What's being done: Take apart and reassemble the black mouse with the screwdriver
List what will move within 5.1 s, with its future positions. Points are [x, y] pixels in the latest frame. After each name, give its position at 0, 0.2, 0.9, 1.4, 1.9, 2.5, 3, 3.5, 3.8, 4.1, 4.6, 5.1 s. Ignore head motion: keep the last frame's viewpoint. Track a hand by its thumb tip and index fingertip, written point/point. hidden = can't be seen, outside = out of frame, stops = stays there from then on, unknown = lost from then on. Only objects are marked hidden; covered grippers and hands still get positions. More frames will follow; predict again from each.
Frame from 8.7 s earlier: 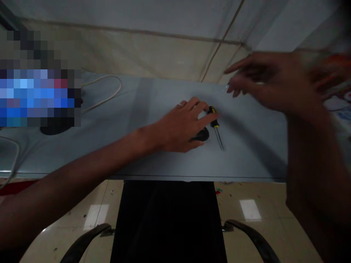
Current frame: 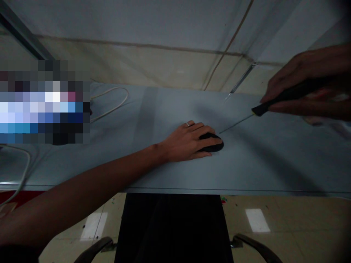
black and yellow screwdriver: hidden [259, 88] [216, 118] [217, 118] [217, 118] [217, 118] [217, 118] [217, 118] [217, 118] hidden hidden hidden
black mouse top shell: [209, 143] [209, 142] [206, 141] [203, 140] [200, 139] [198, 138] [198, 137] [201, 141] [205, 143] [204, 148] [204, 144] [204, 143]
black mouse base: [210, 149] [209, 148] [207, 145] [204, 143] [202, 143] [200, 142] [200, 141] [203, 148] [206, 151] [205, 155] [205, 151] [205, 150]
left hand: [212, 153]/[220, 142] [213, 154]/[219, 143] [209, 148]/[210, 136] [209, 146]/[208, 136] [207, 146]/[208, 136] [207, 144]/[205, 135] [208, 144]/[205, 135] [214, 147]/[206, 137] [221, 151]/[210, 137] [221, 138]/[208, 137] [208, 157]/[213, 135] [208, 156]/[213, 133]

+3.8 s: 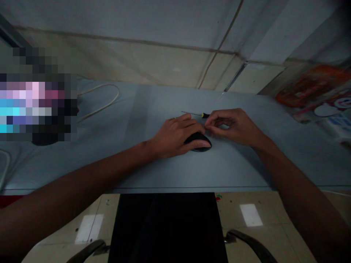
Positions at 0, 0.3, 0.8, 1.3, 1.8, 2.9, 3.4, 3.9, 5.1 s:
black and yellow screwdriver: [206, 115] hidden hidden hidden [225, 129] [231, 136] stops
black mouse top shell: [197, 141] [196, 146] [197, 142] [197, 142] [198, 142] [200, 147] [199, 136] [202, 133] [194, 120]
black mouse base: [199, 149] [197, 153] [198, 149] [199, 149] [200, 149] [201, 153] [201, 143] stops
left hand: [212, 149]/[203, 136] [212, 136]/[201, 135] [201, 155]/[206, 134] [201, 155]/[205, 132] [194, 153]/[204, 135] [196, 157]/[206, 139] [201, 148]/[202, 123] [201, 151]/[201, 124] [197, 135]/[194, 131]
right hand: [206, 130]/[208, 129] [202, 119]/[201, 123] [185, 114]/[177, 107] [185, 116]/[178, 108] [217, 126]/[209, 113] [192, 114]/[191, 116] [207, 117]/[204, 119] [204, 143]/[197, 127] [213, 118]/[211, 119]

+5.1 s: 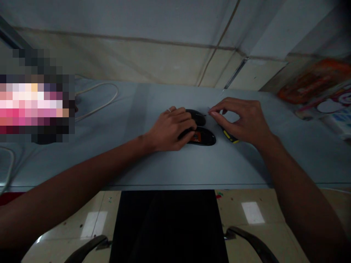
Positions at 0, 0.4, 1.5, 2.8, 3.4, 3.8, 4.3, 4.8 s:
green and orange circuit board: [196, 137] [196, 136] [207, 123] [210, 123] [208, 123] [209, 123] stops
left hand: [195, 132]/[192, 129] [195, 133]/[194, 133] [203, 135]/[201, 116] [202, 134]/[201, 114] [203, 134]/[201, 116] [207, 142]/[201, 111] [204, 136]/[201, 111] [202, 135]/[197, 112]
right hand: [211, 115]/[210, 116] [208, 116]/[207, 117] [212, 119]/[209, 114] [207, 133]/[209, 117] [208, 132]/[207, 120] [220, 122]/[222, 137] [216, 130]/[215, 119] [207, 134]/[209, 115]

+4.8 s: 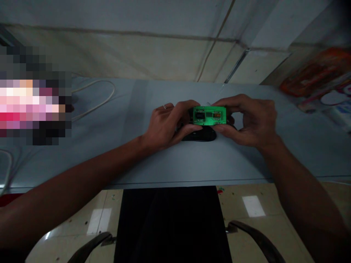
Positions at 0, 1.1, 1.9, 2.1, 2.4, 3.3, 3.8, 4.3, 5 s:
green and orange circuit board: [210, 116] [211, 117] [204, 118] [212, 105] [207, 112] [199, 130] [196, 134] stops
left hand: [202, 131]/[197, 108] [207, 138]/[203, 107] [203, 128]/[199, 107] [203, 136]/[197, 101] [193, 135]/[194, 122] [199, 146]/[198, 116] [199, 146]/[199, 115] [203, 134]/[196, 111] [188, 120]/[188, 109]
right hand: [208, 131]/[209, 110] [220, 107]/[223, 130] [202, 132]/[206, 119] [210, 117]/[211, 107] [207, 121]/[209, 106] [198, 135]/[191, 125] [195, 137]/[189, 131] [197, 131]/[191, 126] [208, 115]/[202, 114]

